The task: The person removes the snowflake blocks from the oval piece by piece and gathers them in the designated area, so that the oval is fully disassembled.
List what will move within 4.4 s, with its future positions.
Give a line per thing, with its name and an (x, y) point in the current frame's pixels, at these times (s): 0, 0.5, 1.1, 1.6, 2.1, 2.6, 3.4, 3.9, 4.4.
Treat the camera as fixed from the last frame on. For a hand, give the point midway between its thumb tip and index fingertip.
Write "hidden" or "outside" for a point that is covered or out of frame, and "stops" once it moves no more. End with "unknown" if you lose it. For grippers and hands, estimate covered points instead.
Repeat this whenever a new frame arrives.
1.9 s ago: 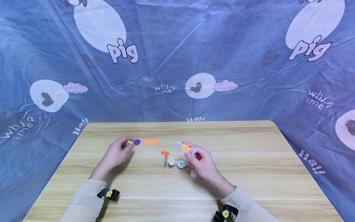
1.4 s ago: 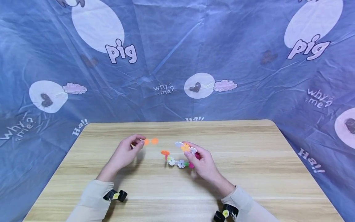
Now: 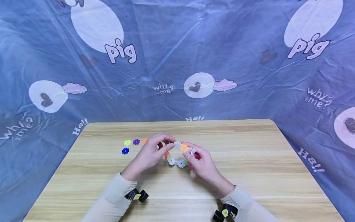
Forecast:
white snowflake block: (177, 144) (176, 144) (176, 145) (175, 145) (175, 145) (174, 145) (171, 142) (162, 142) (152, 143)
left hand: (178, 146) (176, 145) (177, 147) (182, 148) (181, 147) (180, 146) (175, 143) (164, 142) (153, 143)

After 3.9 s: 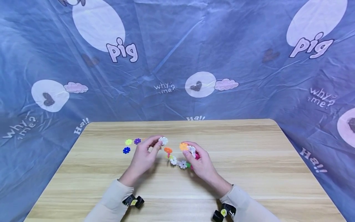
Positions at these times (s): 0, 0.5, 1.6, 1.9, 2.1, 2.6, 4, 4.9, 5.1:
white snowflake block: (164, 141) (153, 143) (136, 148) (136, 150) stops
left hand: (165, 141) (154, 143) (136, 148) (135, 150) (135, 151) (135, 150) (159, 147) (178, 149) (180, 151)

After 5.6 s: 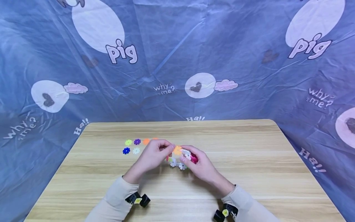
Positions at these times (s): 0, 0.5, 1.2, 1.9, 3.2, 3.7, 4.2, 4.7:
orange snowflake block: (177, 150) (172, 147) (173, 148) (173, 148) (171, 147) (171, 145) (169, 146) (163, 145)
left hand: (178, 150) (172, 148) (178, 148) (178, 148) (175, 150) (177, 149) (175, 150) (166, 147)

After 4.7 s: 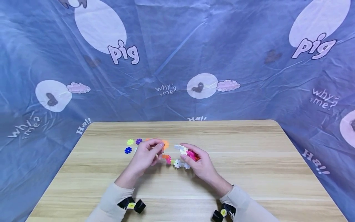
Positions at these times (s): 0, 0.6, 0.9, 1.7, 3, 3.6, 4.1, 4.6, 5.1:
orange snowflake block: (164, 145) (151, 144) (146, 145) (146, 146) stops
left hand: (168, 147) (152, 144) (148, 144) (148, 146) (153, 143) (167, 143) (177, 148) stops

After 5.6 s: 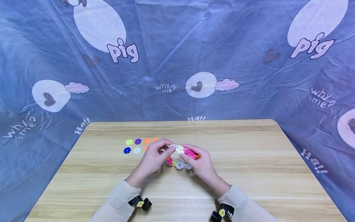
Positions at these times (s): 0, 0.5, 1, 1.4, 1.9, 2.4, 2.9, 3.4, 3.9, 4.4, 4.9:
white snowflake block: (174, 146) (173, 147) (172, 146) (172, 147) (167, 145) (160, 141) (156, 140) (156, 144) (156, 147) stops
left hand: (178, 149) (179, 149) (178, 150) (177, 148) (170, 144) (163, 142) (156, 141) (156, 144) (157, 147) (156, 146) (165, 144)

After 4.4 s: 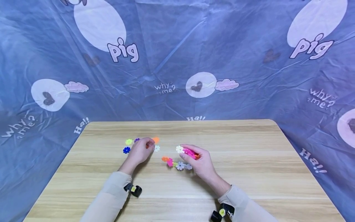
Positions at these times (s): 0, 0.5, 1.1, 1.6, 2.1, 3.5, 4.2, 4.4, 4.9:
white snowflake block: (180, 149) (179, 150) (177, 152) (174, 150) (171, 148) (168, 148) (167, 147) (165, 146) (160, 142)
left hand: (156, 146) (165, 144) (178, 152) (175, 151) (173, 148) (173, 152) (170, 146) (167, 144) (164, 141)

